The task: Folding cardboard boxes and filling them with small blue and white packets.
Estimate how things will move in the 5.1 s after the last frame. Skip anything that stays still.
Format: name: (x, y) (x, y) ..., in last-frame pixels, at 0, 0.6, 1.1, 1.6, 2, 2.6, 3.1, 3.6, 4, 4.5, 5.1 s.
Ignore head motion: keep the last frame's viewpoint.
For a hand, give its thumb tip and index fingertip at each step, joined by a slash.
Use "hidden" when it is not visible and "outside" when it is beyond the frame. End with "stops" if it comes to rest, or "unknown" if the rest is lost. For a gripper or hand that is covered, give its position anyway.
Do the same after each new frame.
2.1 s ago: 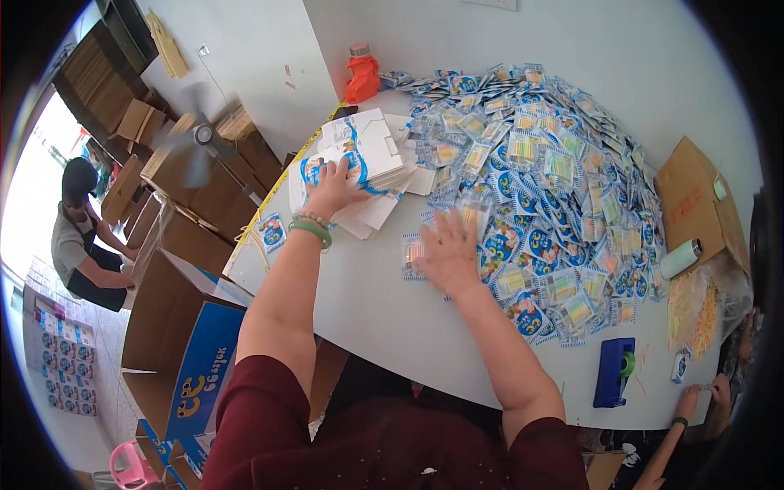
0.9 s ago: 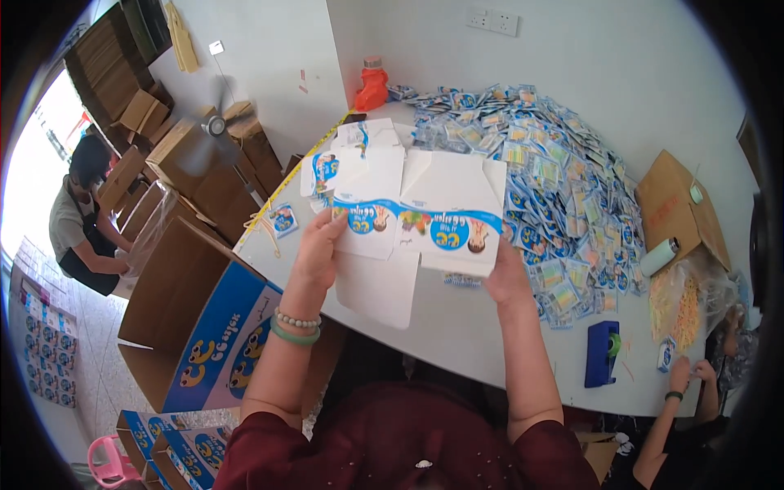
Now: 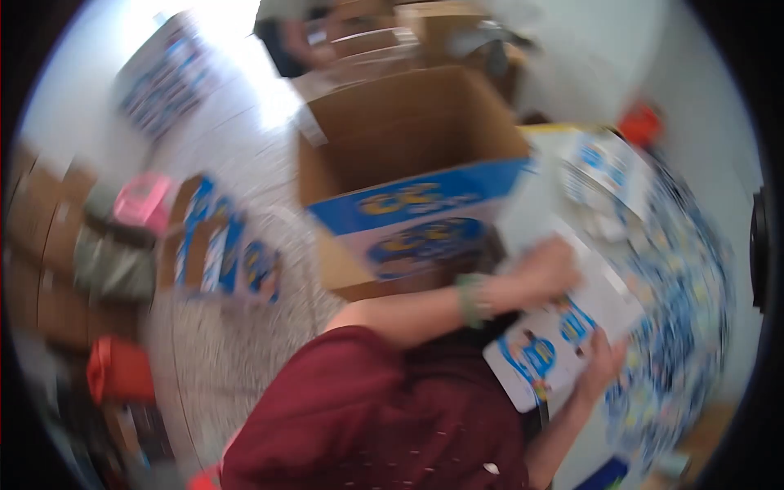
white and blue folding carton: (566, 316) (563, 278) (610, 288) (585, 295) (585, 290) (577, 298) (573, 299) (568, 308) (570, 314) (566, 321) (565, 337)
left hand: (572, 285)/(560, 276) (566, 266)/(566, 261) (560, 287)/(561, 284) (546, 284)/(536, 278) (540, 278)/(566, 244) (555, 263)/(567, 244) (565, 265)/(577, 254) (565, 276)/(564, 260) (563, 278)/(561, 272) (556, 283)/(555, 268) (545, 310)/(553, 290)
right hand: (601, 331)/(612, 315) (585, 331)/(594, 319) (602, 330)/(605, 322) (574, 331)/(591, 322) (570, 337)/(581, 326) (589, 322)/(604, 303) (588, 325)/(593, 305) (575, 320)/(593, 295) (579, 326)/(588, 304) (588, 321)/(583, 309) (579, 369)/(564, 359)

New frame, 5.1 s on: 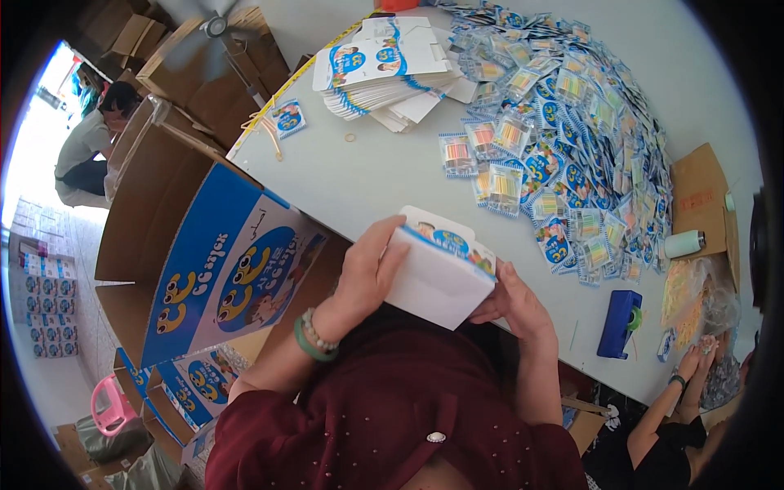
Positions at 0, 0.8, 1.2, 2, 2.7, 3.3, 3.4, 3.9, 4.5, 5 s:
white and blue folding carton: (439, 269) (334, 156) (333, 164) stops
bunch of blue and white packets: (500, 186) (494, 179) (476, 233) (485, 245) (433, 239) (384, 236) (394, 231) (416, 231) (435, 233) (404, 228)
clear packet of colored sticks: (483, 137) (483, 137) (483, 137) (483, 137) (483, 137) (459, 146) (483, 156) (501, 228) (462, 234) (414, 230)
blue printed packet: hidden hidden (510, 178) (510, 178) (510, 178) (510, 178) (510, 178) (510, 178) (510, 178) (490, 182)
left hand: (406, 248)/(400, 222) (348, 205)/(345, 192) (411, 227)/(411, 218) (449, 239)/(450, 225) (437, 231)/(437, 219) (380, 221)/(384, 206) (387, 218)/(391, 202) (413, 215)/(413, 203) (426, 211)/(432, 206) (413, 213)/(413, 204)
right hand: (498, 267)/(479, 263) (485, 184)/(502, 159) (474, 254)/(474, 225) (498, 253)/(510, 246) (471, 251)/(484, 235) (426, 165)/(432, 154) (436, 174)/(443, 165) (473, 239)/(484, 229) (447, 235)/(456, 230) (483, 195)/(486, 185)

